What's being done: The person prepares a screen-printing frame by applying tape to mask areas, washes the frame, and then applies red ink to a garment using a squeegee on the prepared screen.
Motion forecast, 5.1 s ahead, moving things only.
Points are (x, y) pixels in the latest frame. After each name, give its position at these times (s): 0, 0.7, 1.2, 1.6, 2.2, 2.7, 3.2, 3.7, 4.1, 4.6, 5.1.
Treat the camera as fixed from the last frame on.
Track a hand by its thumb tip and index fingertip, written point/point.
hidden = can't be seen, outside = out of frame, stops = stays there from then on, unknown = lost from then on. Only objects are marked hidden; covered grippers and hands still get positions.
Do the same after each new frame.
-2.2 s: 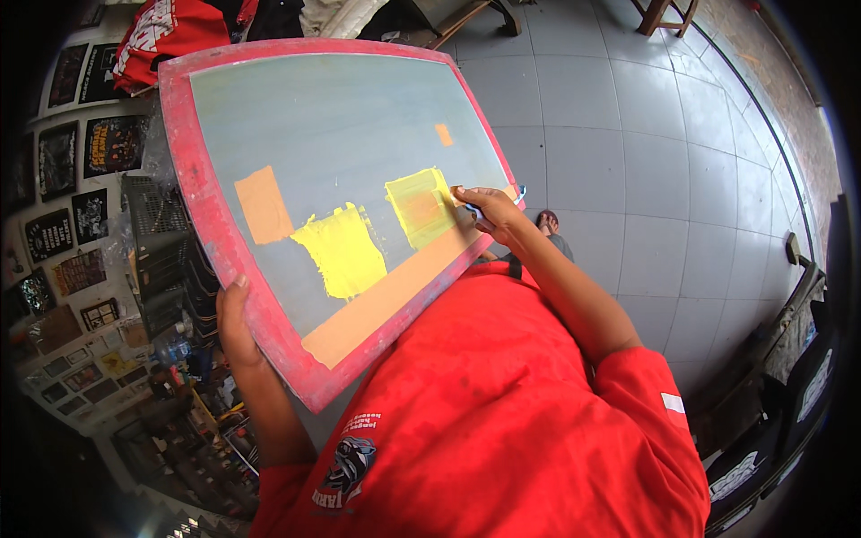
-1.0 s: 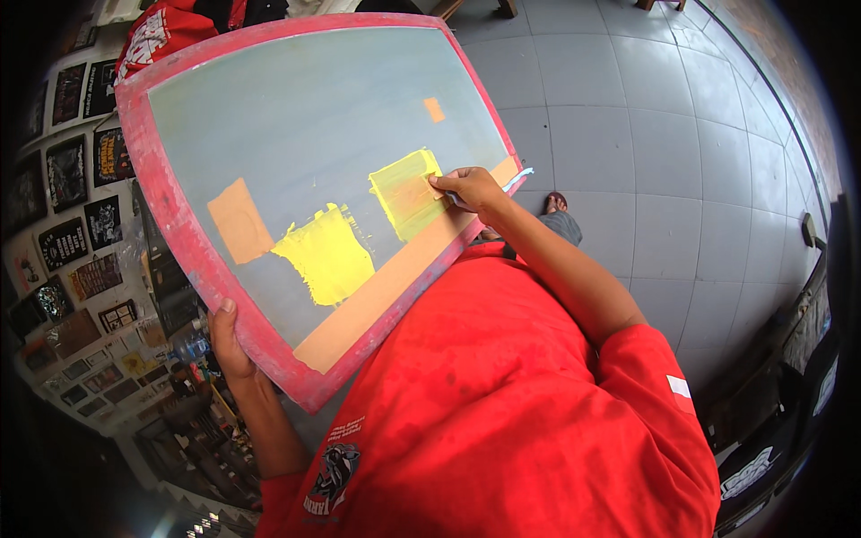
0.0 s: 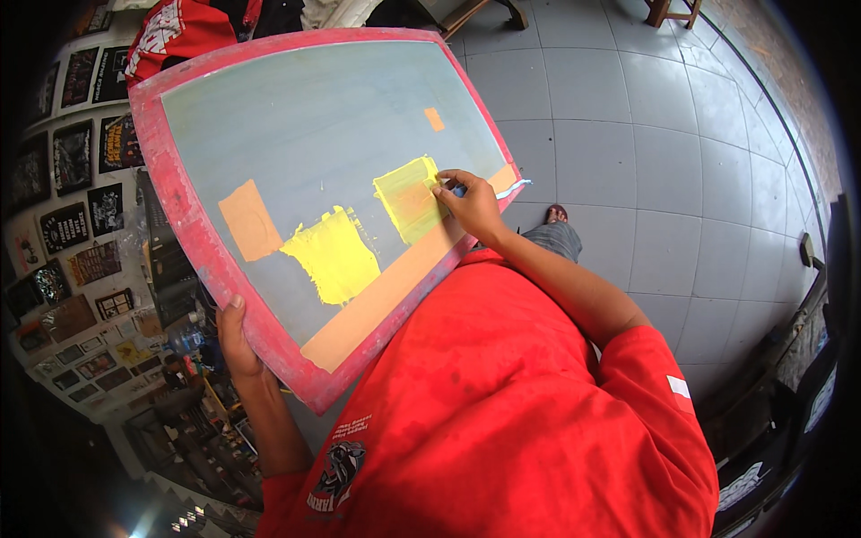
red-framed printing screen: (326, 188) (323, 175) (327, 166) (323, 167) (332, 171) (331, 184) (338, 202) stops
light blue cloth rag: (457, 190) (492, 449) outside outside outside (515, 141) (467, 187) (458, 194) (455, 199) (457, 205) (504, 179)
small tan sponge piece: (437, 186) hidden hidden hidden hidden (480, 147) (442, 195) (436, 203) stops
left hand: (234, 297)/(245, 273) (247, 296)/(253, 273) (258, 287)/(263, 265) (254, 281)/(258, 257) (257, 277)/(260, 250) (260, 271)/(269, 252) (252, 283)/(263, 266) stops

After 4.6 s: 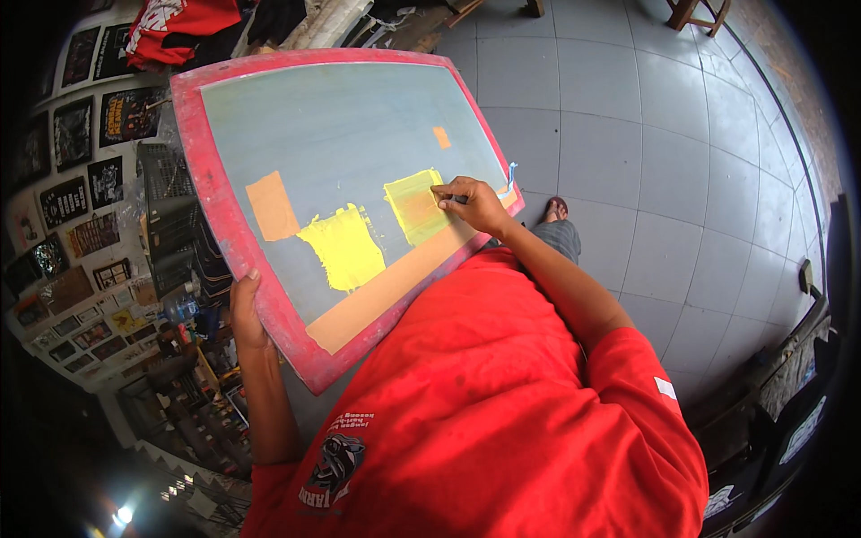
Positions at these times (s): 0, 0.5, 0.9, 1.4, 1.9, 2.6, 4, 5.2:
red-framed printing screen: (343, 190) (342, 190) (341, 191) (342, 192) (340, 194) (356, 177) (308, 341) (306, 327)
light blue cloth rag: (461, 199) (510, 177) (507, 176) (462, 204) (478, 201) (576, 196) (484, 303) (423, 438)
small tan sponge piece: (436, 195) (437, 197) (434, 196) (436, 194) (458, 182) (572, 171) hidden (429, 445)
left hand: (251, 272)/(263, 254) (252, 273)/(263, 255) (252, 274)/(261, 255) (250, 271)/(264, 257) (251, 272)/(266, 257) (289, 242)/(298, 231) (322, 350)/(320, 343) (305, 328)/(300, 316)
right hand: (443, 205)/(435, 190) (447, 207)/(436, 192) (447, 212)/(433, 194) (445, 205)/(442, 190) (470, 181)/(469, 180) (579, 174)/(577, 170) (501, 304)/(504, 303) (431, 447)/(430, 447)

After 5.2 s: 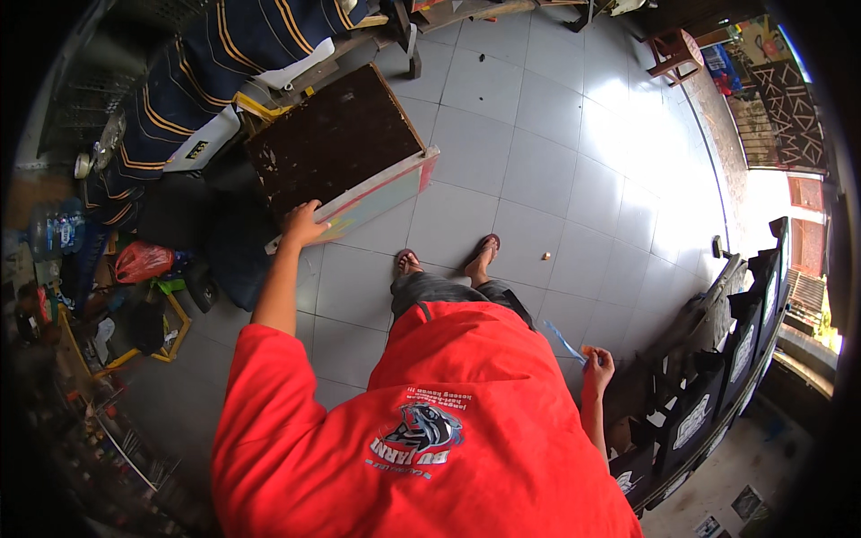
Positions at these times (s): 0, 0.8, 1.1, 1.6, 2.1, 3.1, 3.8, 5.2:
red-framed printing screen: (366, 200) (537, 161) hidden hidden hidden hidden hidden hidden
light blue cloth rag: (572, 350) (677, 167) (741, 131) (778, 109) (758, 102) (749, 42) (738, 35) (745, 26)
small tan sponge piece: (588, 351) (643, 180) (685, 130) hidden hidden (770, 138) (759, 135) (736, 22)
left hand: (326, 224)/(317, 203) (655, 196)/(655, 201) (694, 148)/(695, 150) (758, 115)/(759, 118) (743, 99)/(742, 104) (754, 45)/(754, 42) (734, 32)/(735, 30) (735, 20)/(734, 21)
right hand: (593, 351)/(592, 352) (651, 186)/(653, 183) (688, 136)/(689, 135) (730, 116)/(727, 115) (757, 99)/(757, 101) (771, 139)/(771, 140) (757, 131)/(757, 133) (738, 24)/(739, 24)

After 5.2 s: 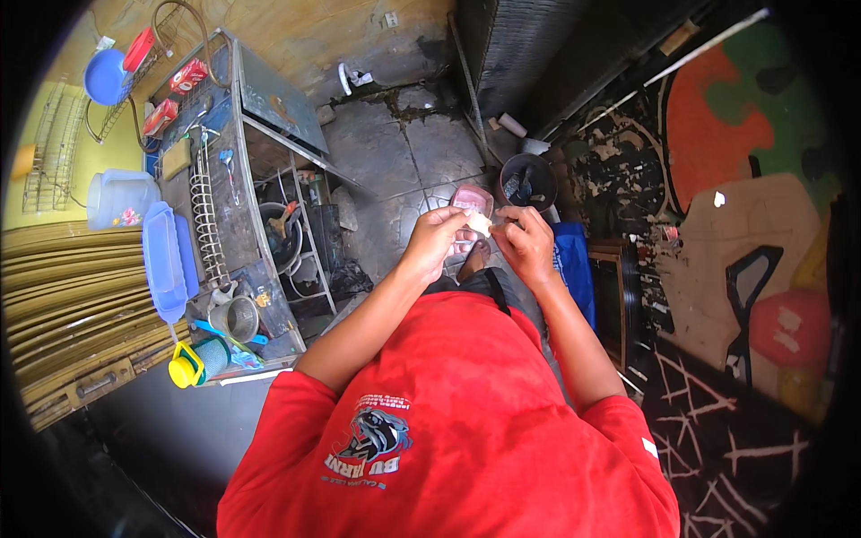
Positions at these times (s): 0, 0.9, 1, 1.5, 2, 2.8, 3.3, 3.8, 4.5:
small tan sponge piece: (480, 223) (363, 123) (360, 120) (357, 110) (363, 103) (358, 109) (372, 112) (363, 183) (355, 391)
left hand: (468, 213)/(473, 215) (355, 121)/(357, 124) (353, 119)/(355, 122) (353, 110)/(356, 111) (354, 104)/(357, 107) (352, 108)/(355, 112) (365, 112)/(369, 114) (345, 100)/(346, 100) (349, 391)/(358, 377)
right hand: (497, 233)/(505, 231) (462, 116)/(459, 132) (442, 101)/(441, 118) (371, 74)/(380, 81) (373, 78)/(378, 84) (372, 80)/(379, 81) (393, 90)/(394, 101) (458, 152)/(460, 151) (367, 393)/(359, 395)

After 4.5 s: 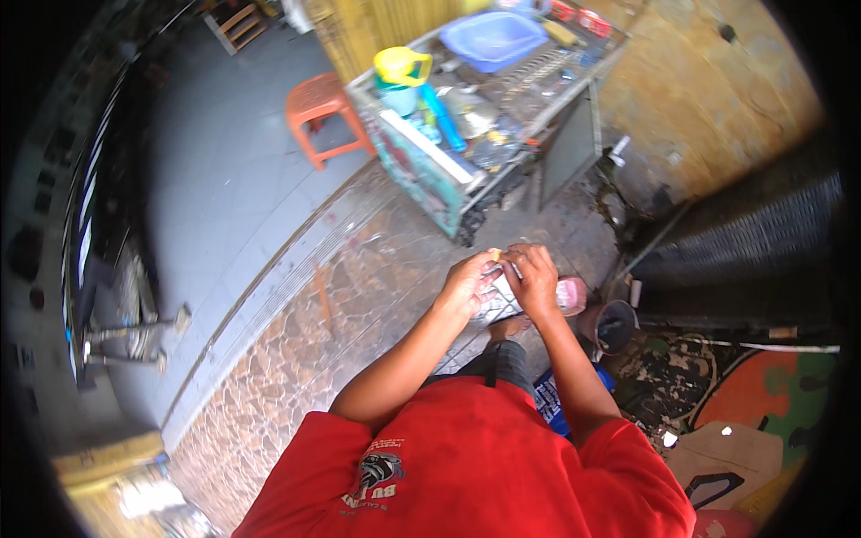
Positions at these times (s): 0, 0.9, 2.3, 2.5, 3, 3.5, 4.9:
left hand: (490, 248)/(495, 254) (295, 405)/(308, 413) (102, 105)/(105, 103) (129, 115)/(132, 115) (152, 123)/(155, 127) (174, 106)/(173, 111) (230, 91)/(237, 89)
right hand: (507, 266)/(509, 258) (427, 301)/(444, 293) (256, 138)/(264, 138) (216, 75)/(223, 74) (205, 87)/(210, 88) (209, 51)/(209, 55) (168, 190)/(167, 194)

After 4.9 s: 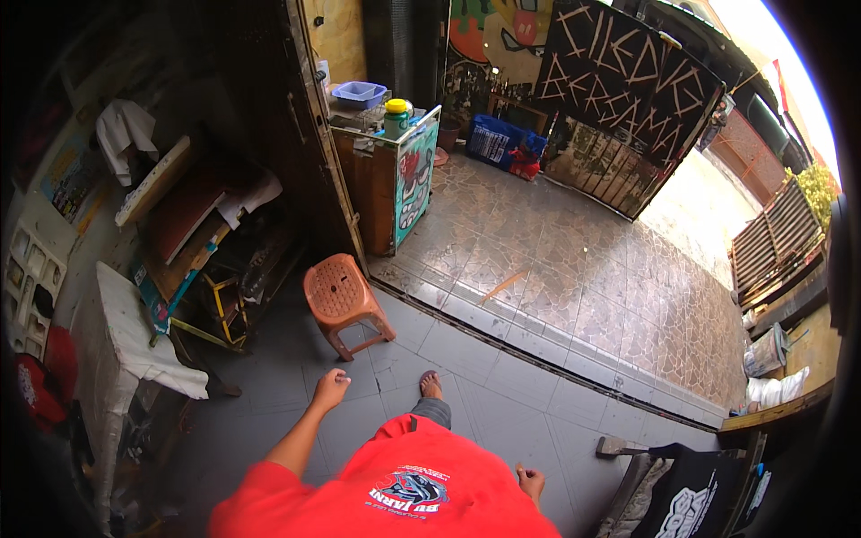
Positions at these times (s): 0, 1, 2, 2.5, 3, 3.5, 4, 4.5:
light blue cloth rag: hidden (412, 127) (420, 86) (443, 172) (522, 335) (466, 491) outside outside
small tan sponge piece: hidden (595, 214) (541, 160) (447, 140) (430, 253) (271, 456) (249, 525) outside
left hand: (349, 378)/(343, 373) (409, 130)/(408, 128) (420, 96)/(422, 85) (446, 178)/(445, 175) (528, 326)/(523, 328) (470, 483)/(465, 486) outside outside
right hand: (518, 466)/(523, 470) (597, 216)/(597, 220) (539, 159)/(545, 161) (449, 138)/(450, 138) (431, 249)/(432, 249) (268, 454)/(271, 449) (248, 525)/(251, 520) outside

